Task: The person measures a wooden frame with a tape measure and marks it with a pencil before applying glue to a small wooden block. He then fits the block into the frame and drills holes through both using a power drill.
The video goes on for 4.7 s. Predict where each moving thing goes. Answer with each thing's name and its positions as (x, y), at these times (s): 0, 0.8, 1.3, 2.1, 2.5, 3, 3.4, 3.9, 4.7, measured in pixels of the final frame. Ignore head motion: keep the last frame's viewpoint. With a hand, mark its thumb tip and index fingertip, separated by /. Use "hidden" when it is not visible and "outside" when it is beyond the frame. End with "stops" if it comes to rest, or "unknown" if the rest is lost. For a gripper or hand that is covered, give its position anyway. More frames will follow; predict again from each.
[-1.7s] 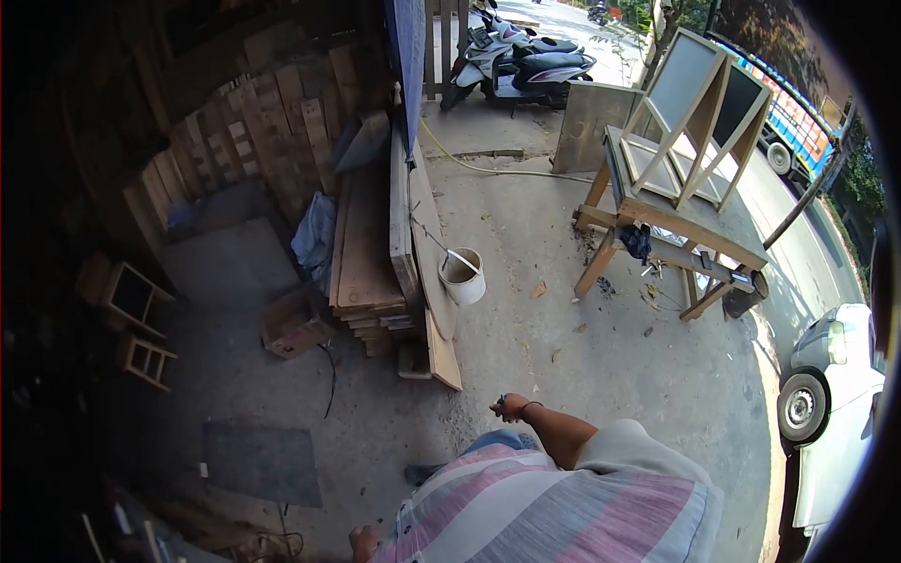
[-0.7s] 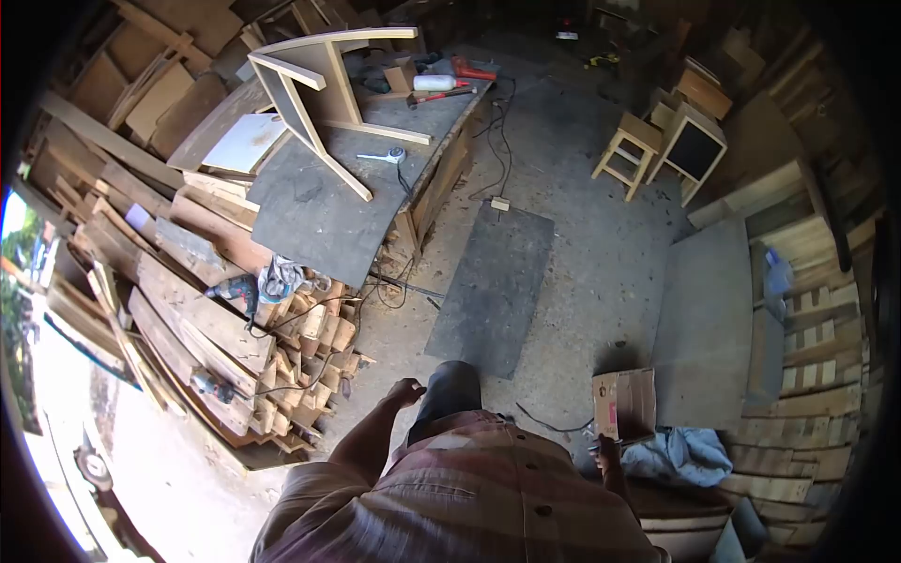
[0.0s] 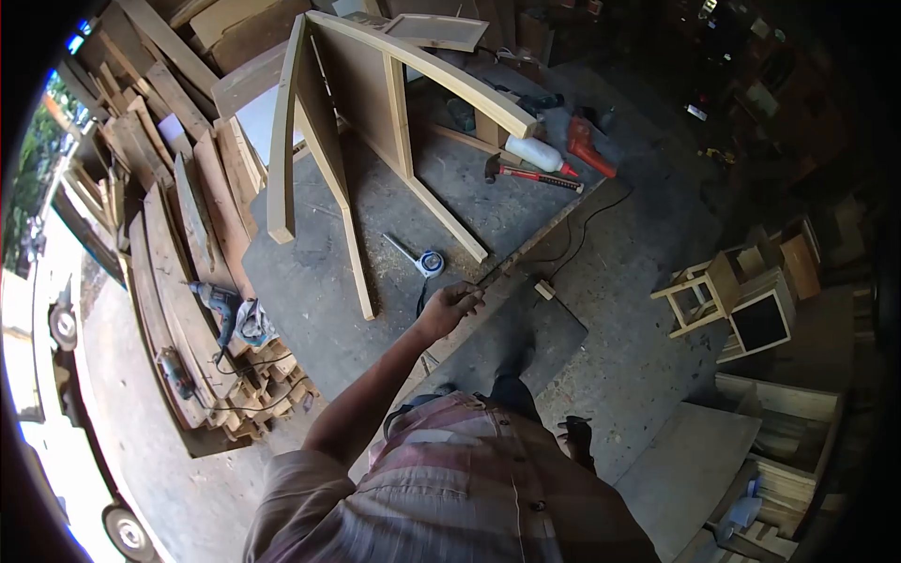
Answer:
blue pencil: hidden (542, 163) (536, 193) (452, 253) (404, 287) (368, 284) (385, 295) (386, 295) (393, 297)
silver and blue tape measure: (431, 262) (420, 267) (410, 264) (315, 259) (351, 282) (366, 279) stops
left hand: (480, 297)/(481, 299) (440, 244)/(415, 246) (407, 250)/(411, 244) (316, 251)/(318, 257) (347, 285)/(346, 275) (364, 282)/(370, 269) stops
right hand: (569, 417)/(565, 419) (542, 164)/(554, 173) (515, 195)/(508, 198) (357, 301)/(367, 274) (389, 302)/(397, 286) (369, 291)/(376, 287) (370, 291)/(374, 291) (367, 299)/(369, 293) (368, 300)/(375, 301)

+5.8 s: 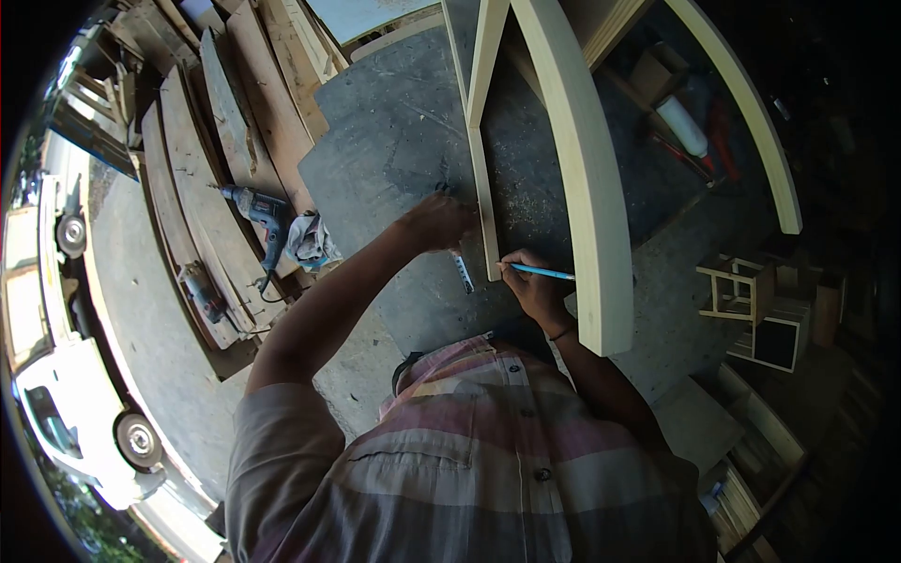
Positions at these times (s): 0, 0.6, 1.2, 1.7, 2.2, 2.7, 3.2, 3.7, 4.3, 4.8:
blue pencil: (539, 270) (543, 273) (659, 175) (643, 166) stops
silver and blue tape measure: (453, 243) (431, 268) (565, 232) (621, 160) stops
dark blue corded power drill: (262, 208) (262, 208) (262, 208) (262, 208) (262, 208) (255, 213) (239, 249) (448, 370) (650, 425) (572, 386)
left hand: (456, 257)/(463, 239) (446, 275)/(430, 265) (590, 205)/(564, 194) (621, 164)/(593, 134) (333, 282)/(334, 282) (272, 249)/(270, 246) (281, 294)/(268, 289) (480, 428)/(453, 415) (485, 306)/(496, 271) (511, 270)/(537, 225)
right hand: (504, 269)/(504, 268) (509, 266)/(505, 266) (647, 202)/(655, 222) (650, 178)/(657, 179) (676, 167)/(676, 166) (673, 283)/(676, 286) (581, 342)/(583, 356) (449, 444)/(447, 421) (636, 460)/(643, 428) (576, 459)/(600, 423)

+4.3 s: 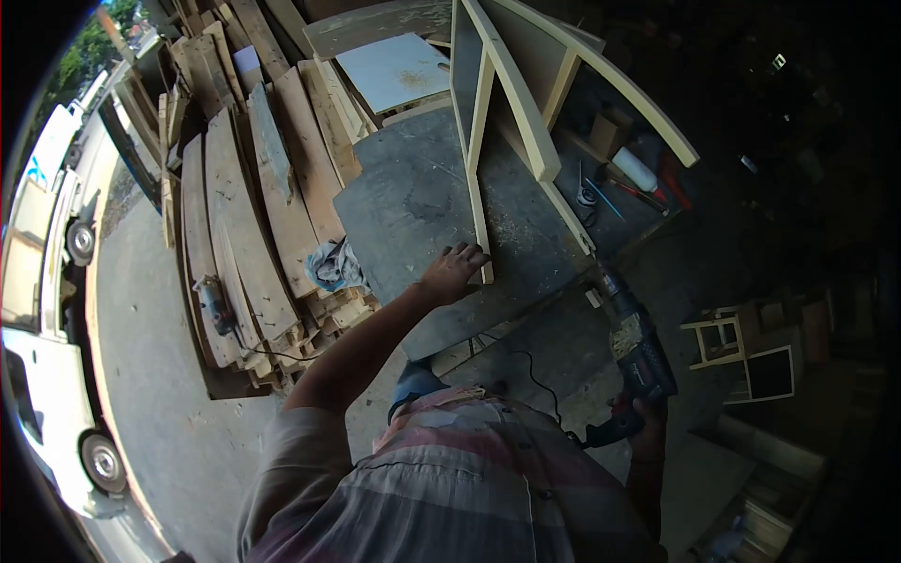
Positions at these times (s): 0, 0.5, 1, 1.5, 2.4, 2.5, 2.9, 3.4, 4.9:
dark blue corded power drill: (638, 352) (551, 275) (537, 251) (535, 246) (524, 201) (530, 204) (532, 201) (537, 202) (521, 193)
left hand: (481, 290)/(489, 260) (501, 271)/(520, 235) (503, 267)/(516, 239) stops
right hand: (637, 399)/(636, 374) (573, 351)/(588, 338) (559, 321)/(589, 305) (559, 310)/(585, 304) (552, 231)/(583, 232) (558, 234)/(587, 237) (559, 230)/(591, 232) (566, 228)/(596, 229) (549, 229)/(576, 219)

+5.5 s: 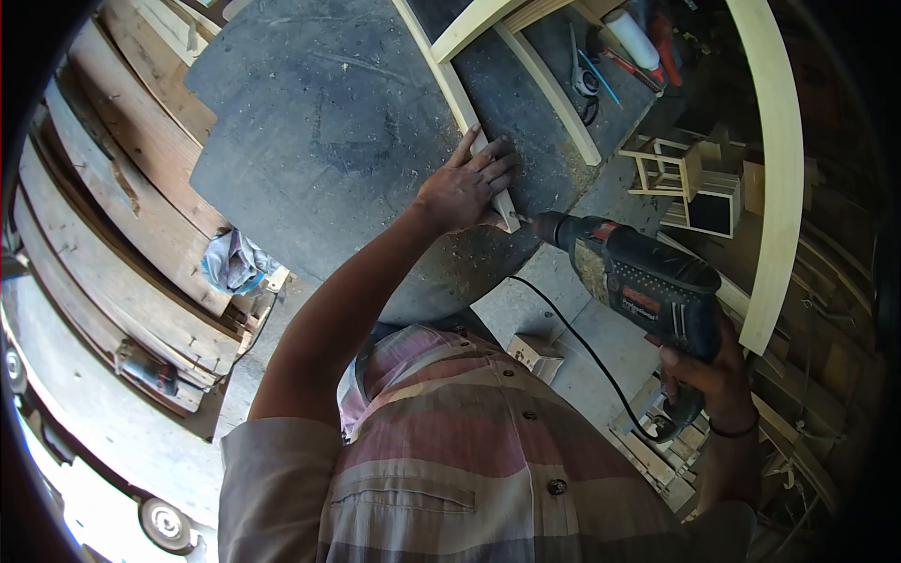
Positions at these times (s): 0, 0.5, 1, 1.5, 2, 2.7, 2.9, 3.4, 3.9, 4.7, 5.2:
dark blue corded power drill: (641, 276) (638, 276) (637, 275) (638, 273) (636, 264) (635, 278) (641, 278) (663, 362) (667, 358) (535, 156) (539, 156)
right hand: (664, 351)/(674, 281) (663, 350)/(668, 285) (662, 348)/(669, 284) (661, 349)/(671, 282) (667, 341)/(670, 277) (661, 355)/(665, 294) (668, 356)/(669, 296) (663, 452)/(694, 382) (656, 416)/(674, 381) (586, 232)/(593, 209) (668, 43)/(666, 34)

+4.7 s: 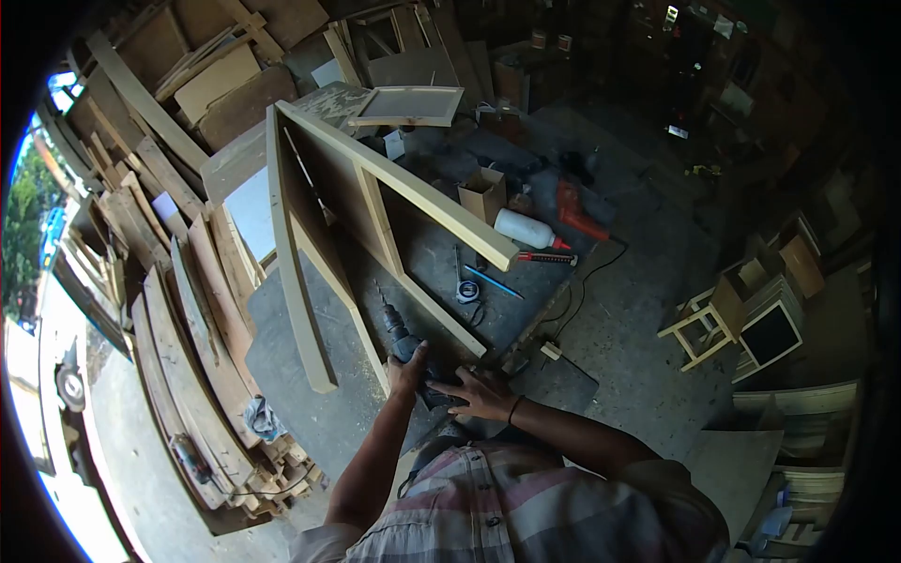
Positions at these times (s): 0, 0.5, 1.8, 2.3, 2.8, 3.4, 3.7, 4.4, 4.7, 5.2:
white glue bottle with red nozzle: (525, 229) (517, 226) (538, 201) (453, 310) (365, 346) (354, 354) (355, 349) (355, 352) (355, 358) (354, 371)
left hand: (424, 344)/(409, 353) (420, 347)/(395, 350) (421, 386)/(392, 397) (419, 403)/(391, 401) (417, 416)/(391, 419) (405, 413)/(389, 414) unknown
right hand: (453, 409)/(428, 384) (532, 213)/(531, 205) (543, 209)/(526, 185) (479, 336)/(432, 317) (341, 307)/(327, 347) (331, 312)/(323, 356) (332, 309)/(324, 352) (329, 314)/(324, 360) (326, 321)/(327, 369) (316, 342)/(323, 388)

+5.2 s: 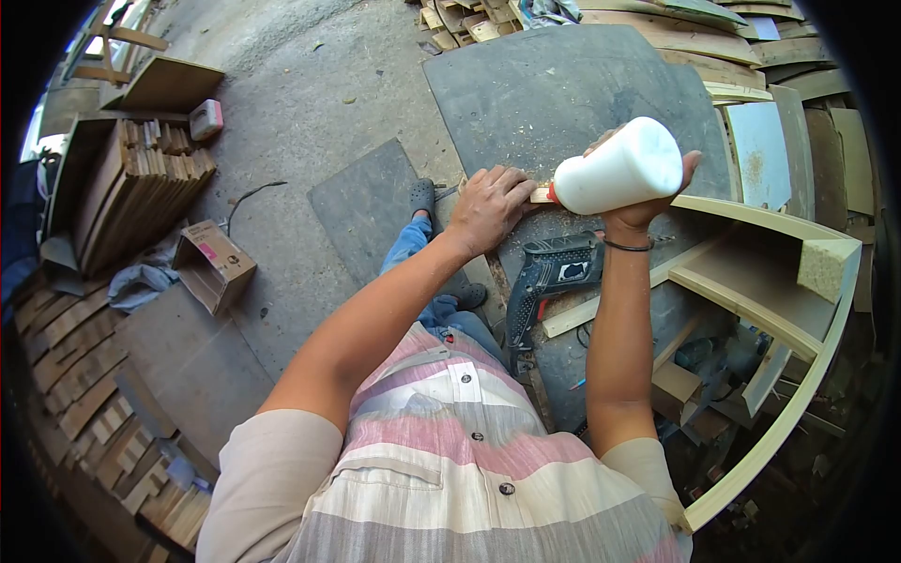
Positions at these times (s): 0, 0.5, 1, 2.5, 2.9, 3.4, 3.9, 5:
white glue bottle with red nozzle: (615, 170) (566, 130) (618, 169) (601, 376) stops
clear bag of wooden dowels: hidden hidden hidden (650, 434) (652, 436) (664, 466) (653, 455) (646, 448)
left hand: (523, 208)/(535, 186) (525, 206)/(532, 188) (525, 209)/(535, 188) (515, 196)/(518, 174) (523, 197)/(530, 181) (538, 217)/(542, 200) (533, 211)/(531, 193) (539, 218)/(534, 198)
right hand: (698, 161)/(628, 124) (613, 71)/(552, 78) (674, 109)/(602, 118) (647, 429)/(647, 423) (647, 428)/(647, 430) (646, 457)/(658, 455) (651, 447)/(651, 443) (644, 441)/(650, 439)

